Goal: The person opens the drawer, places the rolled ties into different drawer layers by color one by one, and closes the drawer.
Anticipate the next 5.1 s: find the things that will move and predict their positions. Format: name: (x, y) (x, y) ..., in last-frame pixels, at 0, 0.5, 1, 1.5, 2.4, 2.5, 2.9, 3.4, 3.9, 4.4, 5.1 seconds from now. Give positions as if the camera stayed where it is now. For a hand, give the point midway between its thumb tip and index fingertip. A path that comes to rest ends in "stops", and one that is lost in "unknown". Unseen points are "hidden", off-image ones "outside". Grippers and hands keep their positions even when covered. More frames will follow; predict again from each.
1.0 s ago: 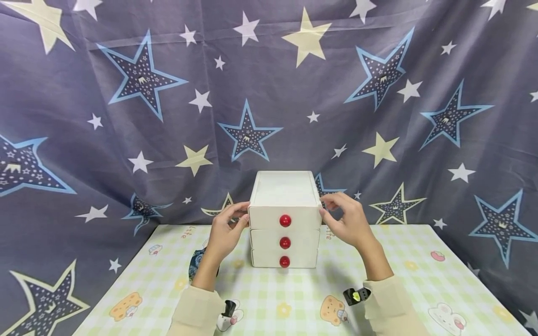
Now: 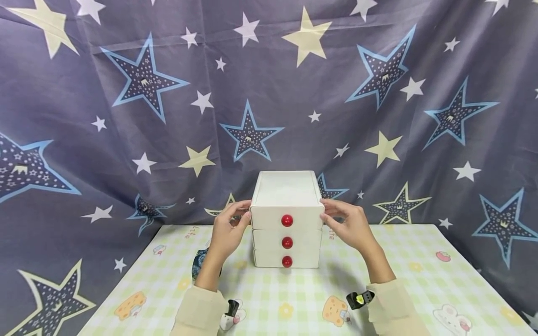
left hand: (244, 208) (247, 204) (264, 226) (275, 254) (286, 271) (287, 270) (287, 270) (287, 266) (288, 264) (288, 265) (288, 270)

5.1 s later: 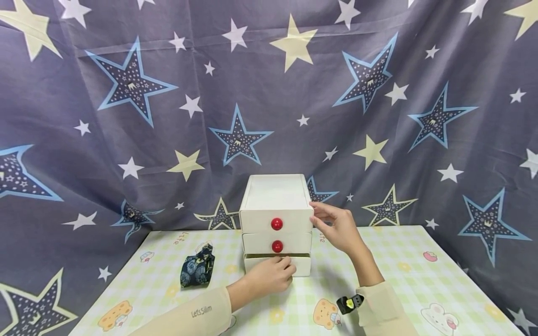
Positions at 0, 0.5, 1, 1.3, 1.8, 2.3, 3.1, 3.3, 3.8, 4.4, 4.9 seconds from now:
white drawer with red knob: (278, 265) (279, 267) (279, 268) (279, 270) (278, 271) (278, 274) (278, 274) stops
left hand: (278, 274) (279, 278) (280, 281) (280, 283) (281, 288) (281, 292) (281, 294) (280, 294) (281, 296) (282, 299) (282, 302)

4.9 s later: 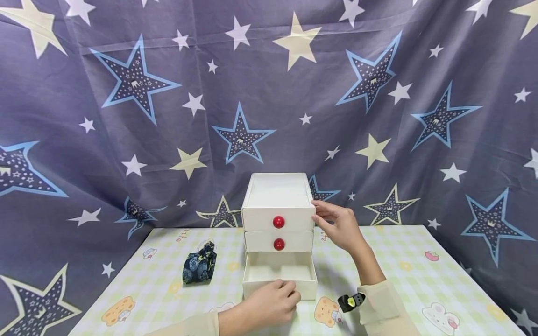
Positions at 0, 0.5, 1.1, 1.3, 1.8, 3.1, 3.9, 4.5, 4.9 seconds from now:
left hand: (283, 300) (284, 309) (287, 319) (286, 322) (290, 326) (258, 277) (213, 264) (200, 265) (200, 263)

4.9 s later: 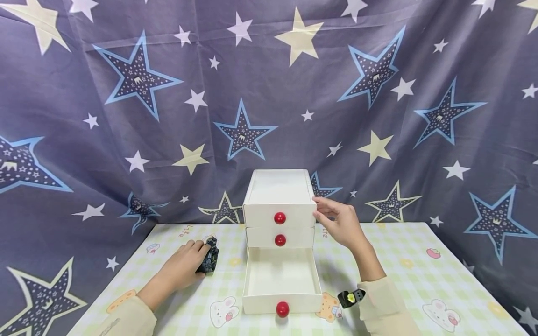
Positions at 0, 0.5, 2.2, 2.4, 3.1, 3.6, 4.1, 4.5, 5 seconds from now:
rolled dark blue patterned tie: (208, 258) (208, 255) (216, 235) (220, 233) (248, 242) (264, 252) (276, 260) (279, 266) (282, 269)
left hand: (202, 259) (202, 257) (211, 234) (216, 234) (240, 240) (256, 249) (268, 260) (272, 264) (275, 270)

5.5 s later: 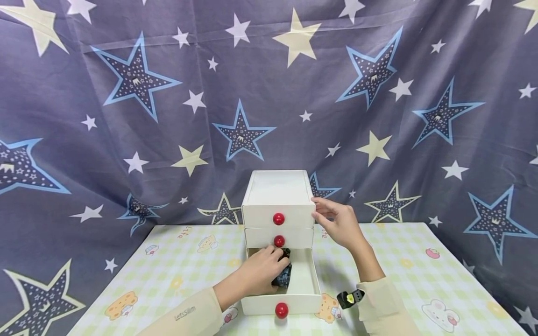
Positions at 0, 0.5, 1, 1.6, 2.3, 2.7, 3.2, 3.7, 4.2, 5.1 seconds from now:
left hand: (276, 274) (283, 274) (280, 275) (282, 273) (287, 295) (293, 315) (286, 324) (283, 327) (283, 320) (280, 303)

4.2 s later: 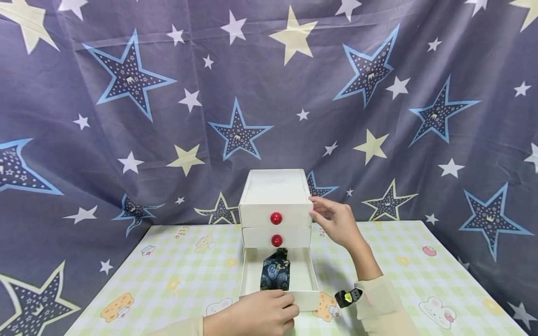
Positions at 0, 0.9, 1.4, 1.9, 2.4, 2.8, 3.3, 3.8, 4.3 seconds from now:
white drawer with red knob: (280, 281) (279, 277) (278, 275) (278, 272) (278, 270) (278, 269) (278, 267) (277, 263) (277, 261)
left hand: (281, 320) (278, 303) (277, 297) (277, 295) (276, 291) (276, 287) (276, 281) (273, 275) (274, 270)

